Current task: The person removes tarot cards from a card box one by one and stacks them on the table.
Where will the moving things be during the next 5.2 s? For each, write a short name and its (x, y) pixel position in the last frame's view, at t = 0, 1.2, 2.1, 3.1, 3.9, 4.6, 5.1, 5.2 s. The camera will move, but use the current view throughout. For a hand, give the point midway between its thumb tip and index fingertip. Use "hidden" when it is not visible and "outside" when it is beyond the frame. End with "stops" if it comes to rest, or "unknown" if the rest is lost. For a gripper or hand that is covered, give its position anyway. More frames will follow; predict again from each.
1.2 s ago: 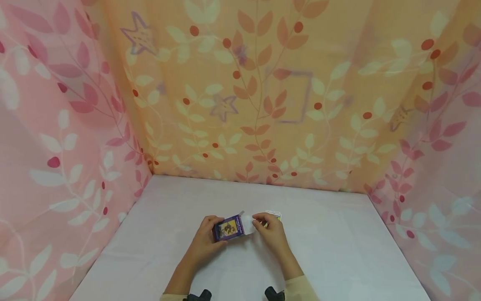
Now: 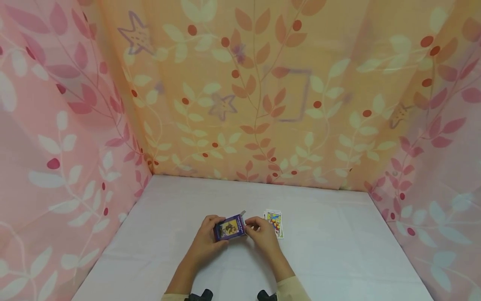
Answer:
white card with printed text: hidden (249, 222) (255, 221) (270, 219) (282, 225) (279, 224) (276, 221) (276, 220)
right hand: (244, 227) (256, 221) (264, 218) (281, 211) (289, 213) (282, 210) (276, 207) (276, 208)

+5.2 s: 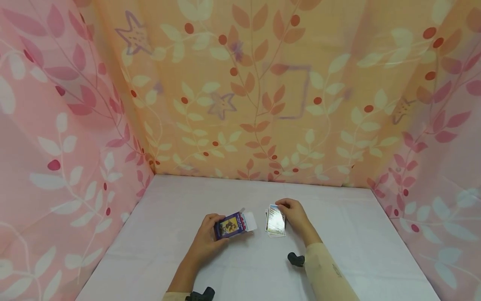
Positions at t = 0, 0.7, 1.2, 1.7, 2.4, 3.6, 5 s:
right hand: (277, 206) (277, 207) (276, 208) (276, 207) (277, 208) (255, 218) (244, 225)

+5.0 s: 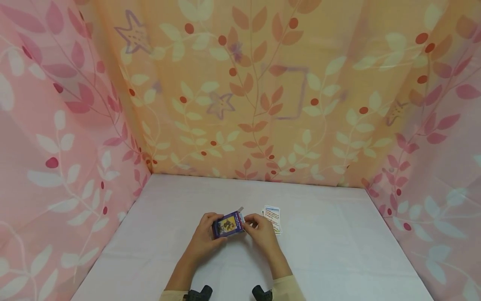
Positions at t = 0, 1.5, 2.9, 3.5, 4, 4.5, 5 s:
tarot card with blue and red figures: hidden (245, 218) (252, 214) (257, 214) (264, 212) (268, 211) (271, 212)
right hand: (242, 223) (251, 215) (262, 205) (266, 202) (270, 200) stops

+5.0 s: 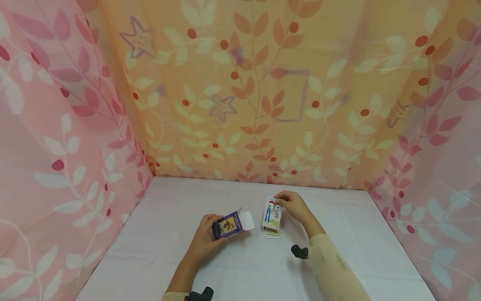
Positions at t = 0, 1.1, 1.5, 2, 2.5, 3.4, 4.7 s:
right hand: (275, 201) (275, 206) (276, 208) (276, 210) (276, 211) (275, 207) (283, 217)

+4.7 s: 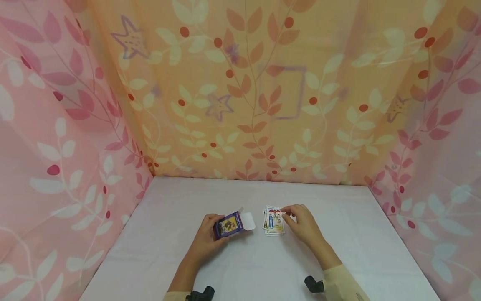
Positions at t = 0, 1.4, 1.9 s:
right hand: (282, 215) (299, 233) (301, 235)

